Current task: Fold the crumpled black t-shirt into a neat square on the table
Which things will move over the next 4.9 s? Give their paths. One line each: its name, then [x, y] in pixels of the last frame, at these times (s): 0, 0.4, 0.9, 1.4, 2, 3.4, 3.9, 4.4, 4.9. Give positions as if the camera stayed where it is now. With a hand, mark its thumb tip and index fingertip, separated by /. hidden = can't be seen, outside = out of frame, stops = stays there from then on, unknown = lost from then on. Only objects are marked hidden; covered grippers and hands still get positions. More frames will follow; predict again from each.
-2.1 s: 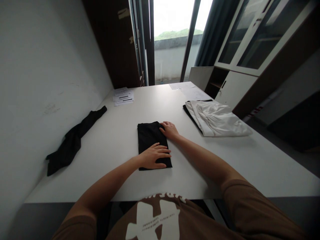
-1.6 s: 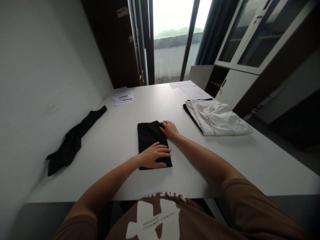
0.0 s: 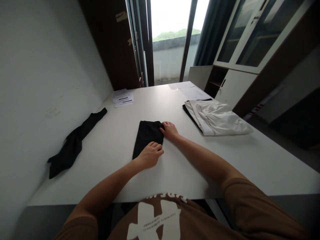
small folded plain black garment: [149, 140] [147, 138] [147, 139] [152, 145] [152, 144] [207, 113] [224, 121] stops
left hand: [158, 156]/[161, 156] [153, 149]/[157, 152] [141, 137]/[141, 134] [154, 147]/[156, 140] [168, 171]/[179, 162] [142, 137]/[140, 132] [142, 137]/[140, 132] [140, 138]/[139, 132] [85, 144]/[75, 143]
right hand: [160, 128]/[161, 125] [161, 127]/[163, 124] [161, 126]/[160, 123] [159, 130]/[153, 125] [160, 129]/[155, 123] [207, 93]/[210, 84] [231, 112]/[236, 108] [222, 110]/[219, 110] [215, 109]/[211, 109]

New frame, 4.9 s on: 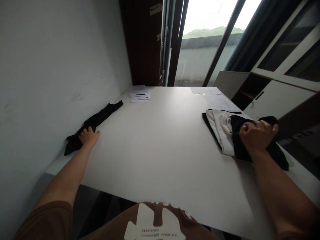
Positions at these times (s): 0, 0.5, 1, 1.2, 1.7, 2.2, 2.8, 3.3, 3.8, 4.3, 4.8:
black Nike t-shirt: [90, 128] [126, 132] [163, 165] [162, 165] [161, 165] [156, 160] stops
left hand: [98, 131]/[90, 128] [142, 142]/[141, 136] [167, 152]/[174, 151] [155, 134]/[155, 133] [153, 135]/[156, 131] [145, 128]/[149, 126] [149, 134]/[150, 133] [154, 132]/[154, 128] [155, 135]/[155, 135] [155, 136]/[160, 131] [153, 137]/[157, 128]
right hand: [246, 126]/[240, 124] [178, 129]/[175, 130] [165, 132]/[165, 126] [168, 130]/[166, 130] [160, 135]/[163, 130] [174, 126]/[173, 128] [163, 133]/[164, 134] [157, 136]/[159, 131] [160, 132]/[162, 135] [160, 135]/[160, 136] [160, 134]/[162, 138]

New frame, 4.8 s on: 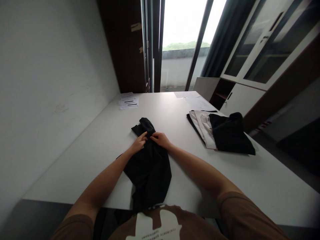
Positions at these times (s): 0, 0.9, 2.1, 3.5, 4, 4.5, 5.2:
black Nike t-shirt: [150, 165] [154, 149] [150, 153] [142, 141] [147, 142] [150, 151] [150, 145]
left hand: [145, 141]/[148, 132] [140, 139]/[139, 132] [143, 141]/[144, 141] [135, 136]/[132, 132] [124, 135]/[126, 129] [154, 154]/[153, 153] [141, 141]/[140, 140]
right hand: [151, 137]/[153, 141] [172, 124]/[171, 126] [156, 135]/[159, 137] [157, 151]/[157, 153] [165, 142]/[166, 142] [153, 136]/[150, 138] [174, 126]/[179, 122]

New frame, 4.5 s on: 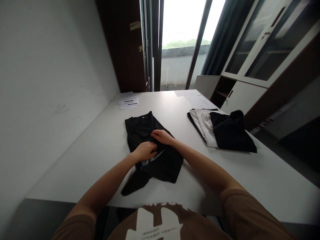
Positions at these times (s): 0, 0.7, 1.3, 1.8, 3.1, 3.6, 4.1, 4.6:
black Nike t-shirt: [151, 150] [151, 144] [146, 140] [149, 145] [152, 151] [150, 152] [151, 155] [147, 155]
left hand: [155, 152]/[154, 152] [143, 140]/[141, 139] [149, 146]/[150, 141] [166, 166]/[166, 162] [179, 187]/[185, 175] [175, 197]/[182, 183] [151, 137]/[151, 133] [126, 126]/[121, 123]
right hand: [154, 135]/[151, 137] [175, 125]/[180, 121] [162, 131]/[160, 131] [166, 130]/[164, 127] [165, 130]/[165, 126] [165, 126]/[165, 122] [168, 124]/[171, 122] [173, 120]/[178, 119]

